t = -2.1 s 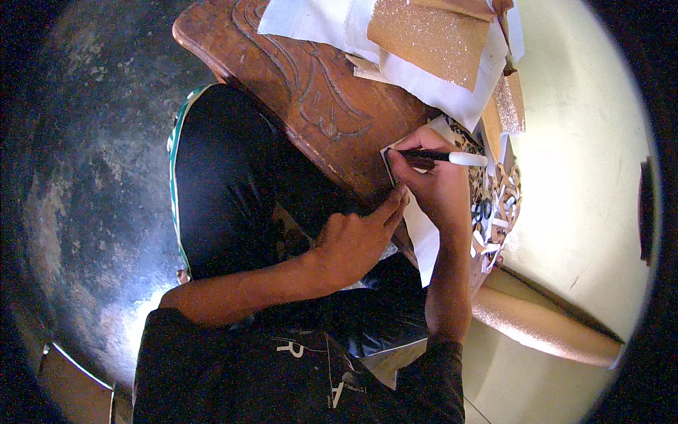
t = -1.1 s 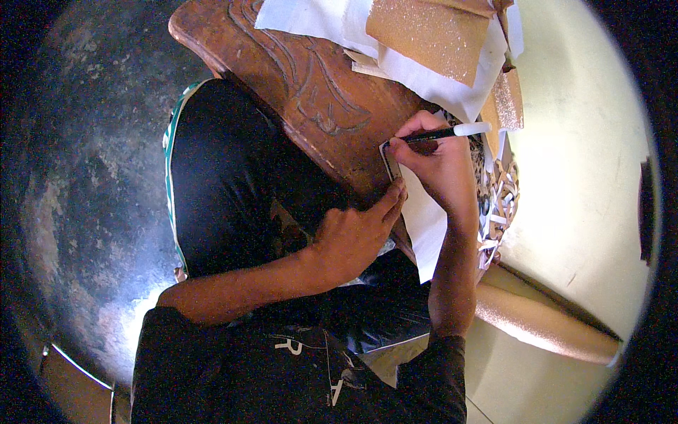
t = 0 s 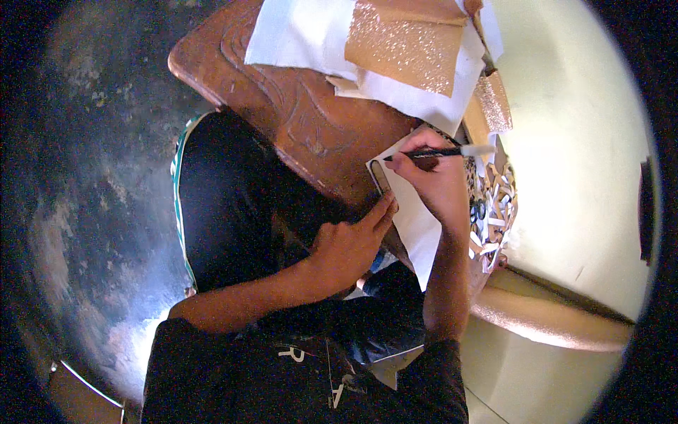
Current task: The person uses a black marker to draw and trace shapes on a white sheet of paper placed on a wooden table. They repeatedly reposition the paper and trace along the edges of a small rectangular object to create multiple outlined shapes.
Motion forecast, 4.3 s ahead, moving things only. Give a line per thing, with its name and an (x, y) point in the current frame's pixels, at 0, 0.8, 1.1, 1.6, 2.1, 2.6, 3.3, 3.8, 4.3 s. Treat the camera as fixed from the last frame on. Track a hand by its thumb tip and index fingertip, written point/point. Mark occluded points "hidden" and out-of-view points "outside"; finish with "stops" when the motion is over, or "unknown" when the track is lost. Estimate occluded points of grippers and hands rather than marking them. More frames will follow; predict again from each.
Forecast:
black marker with white cap: (443, 152) (399, 208) (415, 208) (405, 207) (400, 205) stops
wooden popsicle stick: (385, 185) (382, 185) (409, 179) (391, 181) (388, 180) stops
left hand: (365, 243)/(385, 207) (361, 217)/(382, 188) (339, 185)/(356, 155) (349, 205)/(367, 183) (353, 214)/(371, 192) stops
right hand: (397, 157)/(406, 157) (384, 204)/(400, 192) (401, 199)/(418, 191) (392, 199)/(402, 193) (388, 199)/(398, 191) stops

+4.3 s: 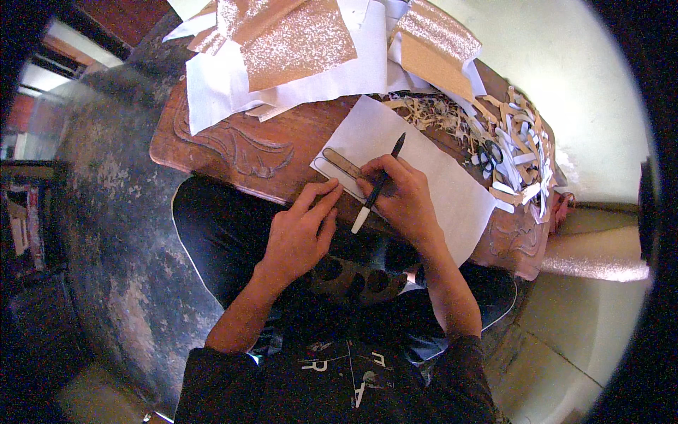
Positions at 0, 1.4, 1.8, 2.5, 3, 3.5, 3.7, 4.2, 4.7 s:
black marker with white cap: (378, 184) (385, 185) (457, 163) (390, 138) (375, 137) (373, 147) (370, 146) (365, 151) (357, 146)
left hand: (333, 213)/(340, 187) (334, 206)/(347, 170) (341, 216)/(353, 176) (347, 220)/(362, 182) (369, 224)/(368, 186) stops
right hand: (363, 183)/(369, 171) (366, 185)/(374, 173) (445, 139)/(414, 132) (350, 154)/(350, 140) (343, 159)/(341, 145) (347, 166)/(345, 152) (347, 164)/(342, 150) (342, 166)/(341, 152) (336, 166)/(335, 153)

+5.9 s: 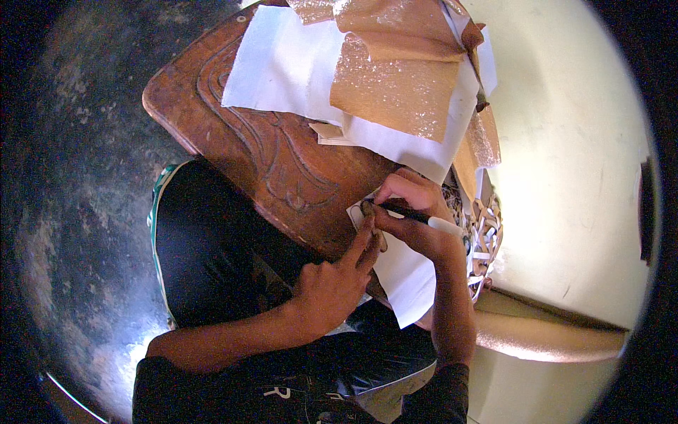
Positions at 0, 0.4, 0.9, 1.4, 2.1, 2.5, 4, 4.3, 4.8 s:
black marker with white cap: (416, 215) (422, 228) (421, 245) (417, 265) (390, 284) (378, 278) (391, 280) (401, 272) (402, 265)
left hand: (361, 278)/(372, 238) (360, 280)/(371, 241) (355, 281)/(368, 237) (354, 277)/(366, 235) (329, 252)/(360, 227) (324, 250)/(360, 226) (327, 253)/(362, 230) stops
right hand: (374, 214)/(384, 204) (377, 226)/(387, 216) (382, 241)/(392, 232) (384, 259)/(392, 246) (370, 261)/(381, 255) (362, 255)/(375, 249) (371, 260)/(382, 257) (380, 250)/(391, 249) (378, 247)/(387, 244)

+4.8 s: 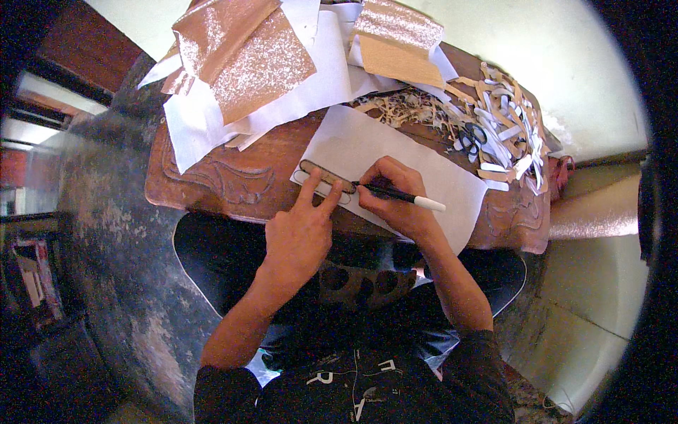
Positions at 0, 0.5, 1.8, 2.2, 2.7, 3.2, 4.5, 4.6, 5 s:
black marker with white cap: (399, 195) (399, 197) (379, 199) (377, 196) (396, 179) (382, 184) (378, 187) (379, 188) (391, 185)
wooden popsicle stick: (327, 177) (327, 177) (326, 174) (326, 173) (339, 157) (331, 160) (326, 166) stops
left hand: (321, 221)/(336, 185) (320, 220)/(336, 187) (325, 220)/(338, 187) (310, 219)/(322, 189) (298, 215)/(307, 189) (297, 214)/(305, 189) (328, 214)/(334, 176) (327, 214)/(335, 173) (323, 211)/(336, 174)
right hand: (362, 192)/(368, 184) (364, 193)/(373, 185) (348, 190)/(349, 175) (353, 191)/(353, 174) (365, 170)/(370, 153) (353, 175)/(354, 160) (349, 182)/(346, 165) (351, 182)/(348, 165) (364, 181)/(358, 167)

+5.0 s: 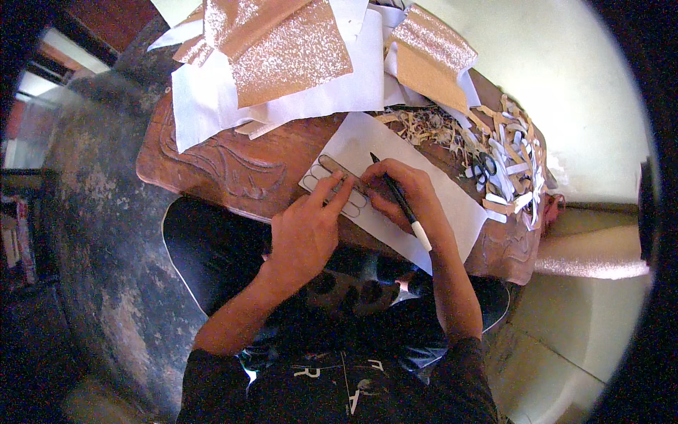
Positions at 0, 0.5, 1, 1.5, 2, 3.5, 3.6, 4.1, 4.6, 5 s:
black marker with white cap: (402, 201) (402, 203) (403, 203) (402, 204) (403, 204) (401, 204) (401, 204) (401, 205) (425, 205) (425, 215)
right hand: (375, 192)/(371, 177) (376, 194)/(371, 178) (377, 196)/(372, 179) (373, 197)/(372, 179) (382, 188)/(371, 182) (372, 197)/(371, 182) (370, 198)/(370, 182) (376, 196)/(370, 183) (386, 184)/(382, 170) (395, 196)/(394, 179)

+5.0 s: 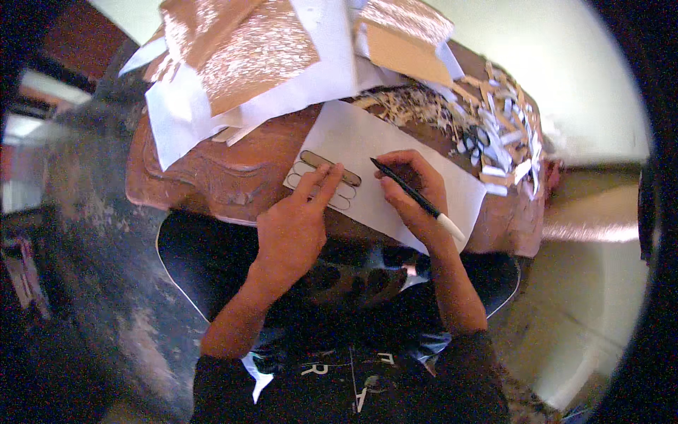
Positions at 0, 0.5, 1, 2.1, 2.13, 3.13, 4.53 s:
black marker with white cap: (417, 198) (391, 217) (376, 221) (380, 209) (379, 209) (410, 206) (377, 221)
right hand: (383, 182)/(380, 165) (359, 202)/(364, 187) (345, 202)/(354, 192) (352, 192)/(356, 178) (353, 192)/(356, 178) (379, 183)/(373, 155) (349, 207)/(358, 195)

